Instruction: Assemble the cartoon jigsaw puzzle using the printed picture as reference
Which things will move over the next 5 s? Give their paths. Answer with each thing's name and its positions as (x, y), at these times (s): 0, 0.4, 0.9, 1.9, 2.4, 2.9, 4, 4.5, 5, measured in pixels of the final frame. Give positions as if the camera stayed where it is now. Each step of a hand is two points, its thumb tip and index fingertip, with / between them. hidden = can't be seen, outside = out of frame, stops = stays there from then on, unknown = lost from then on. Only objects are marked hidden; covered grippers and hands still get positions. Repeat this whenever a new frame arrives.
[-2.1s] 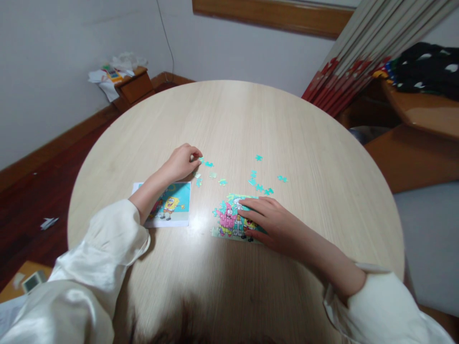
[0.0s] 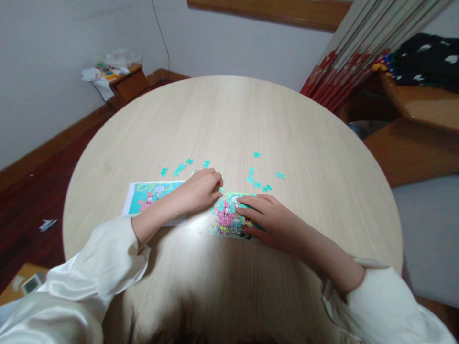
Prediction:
partly assembled cartoon jigsaw puzzle: (240, 216) (240, 216) (240, 216) (240, 216) (240, 216) (240, 216) (240, 216) (244, 216) (254, 220)
left hand: (218, 191)/(220, 190) (220, 191)/(221, 192) (224, 193)/(220, 196) (210, 203)/(214, 207) (213, 192)/(217, 201) (203, 183)/(211, 187) (198, 185)/(210, 187) stops
right hand: (244, 227)/(234, 215) (244, 225)/(235, 215) (244, 226)/(235, 214) (244, 226)/(236, 214) (244, 226)/(236, 214) (245, 227)/(235, 216) (246, 226)/(235, 215) (249, 225)/(239, 216) (255, 216)/(249, 214)

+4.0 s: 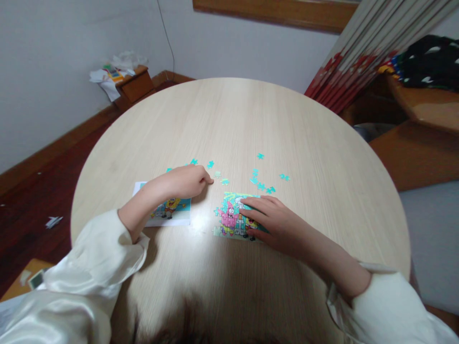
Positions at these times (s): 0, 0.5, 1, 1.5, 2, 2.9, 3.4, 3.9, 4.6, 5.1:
partly assembled cartoon jigsaw puzzle: (244, 217) (247, 217) (258, 221) (252, 226) stops
left hand: (201, 185)/(213, 187) (202, 185)/(212, 187) (202, 183)/(211, 187) (211, 189)/(222, 186) (211, 193)/(222, 190) (196, 174)/(197, 178) (168, 167)/(171, 167) (167, 165)/(173, 163) (202, 177)/(214, 172) (189, 173)/(200, 173)
right hand: (249, 228)/(238, 216) (252, 226)/(242, 217) (258, 218)/(252, 215) (261, 201)/(255, 198) (248, 215)/(242, 203) stops

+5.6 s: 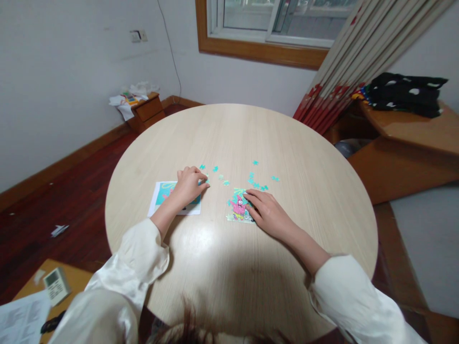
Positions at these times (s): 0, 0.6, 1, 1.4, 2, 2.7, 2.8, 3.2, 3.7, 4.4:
left hand: (207, 183)/(206, 181) (206, 184)/(208, 182) (206, 184)/(210, 182) (206, 184)/(210, 181) (206, 184)/(209, 179) (209, 188)/(211, 185) stops

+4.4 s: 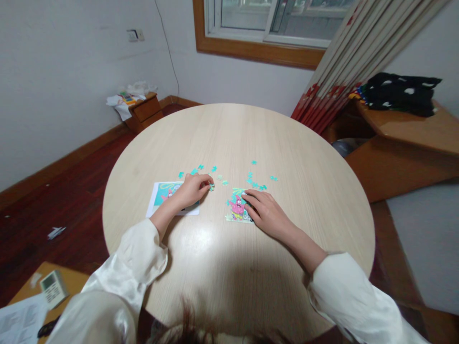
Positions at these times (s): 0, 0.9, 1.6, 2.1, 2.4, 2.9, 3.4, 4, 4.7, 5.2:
left hand: (208, 186)/(212, 188) (208, 186)/(212, 188) (207, 186)/(212, 188) (208, 179)/(203, 187) (192, 170)/(187, 178) (194, 170)/(190, 176) (196, 171)/(192, 177) (196, 172)/(194, 173) (207, 174)/(210, 175) (222, 186)/(225, 184)
right hand: (245, 205)/(239, 198) (245, 205)/(239, 198) (245, 205)/(238, 197) (246, 205)/(238, 197) (245, 205)/(239, 197) (246, 204)/(239, 197) (290, 179)/(283, 177) (290, 179)/(283, 178) stops

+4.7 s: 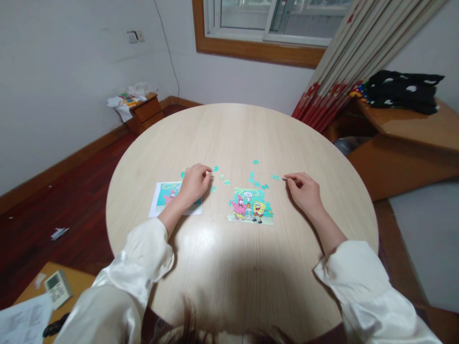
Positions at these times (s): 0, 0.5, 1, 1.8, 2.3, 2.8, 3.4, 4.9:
left hand: (208, 174)/(211, 175) (223, 186)/(226, 184) (223, 185)/(225, 186) (226, 187)/(230, 190) (226, 186)/(230, 190) (227, 187)/(231, 190) (224, 186)/(229, 190) (204, 180)/(208, 184)

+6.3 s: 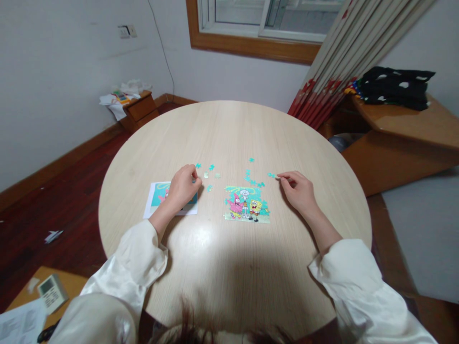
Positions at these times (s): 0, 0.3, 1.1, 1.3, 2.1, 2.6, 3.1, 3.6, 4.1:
teal puzzle piece: (272, 175) (272, 175) (272, 175) (272, 175) (271, 175) (271, 179) (255, 181) (233, 191) (233, 191)
left hand: (195, 179)/(195, 179) (195, 180)/(195, 180) (195, 180)/(194, 181) (195, 180)/(195, 182) (196, 181)/(196, 183) (197, 181)/(197, 183) (208, 181)/(206, 184) (231, 197)/(230, 191) (229, 197)/(234, 189)
right hand: (281, 178)/(276, 178) (282, 179)/(276, 178) (281, 179)/(276, 178) (281, 178)/(276, 178) (272, 179)/(270, 177) (271, 178)/(274, 180) (257, 180)/(256, 180) (232, 194)/(239, 194) (231, 196)/(238, 194)

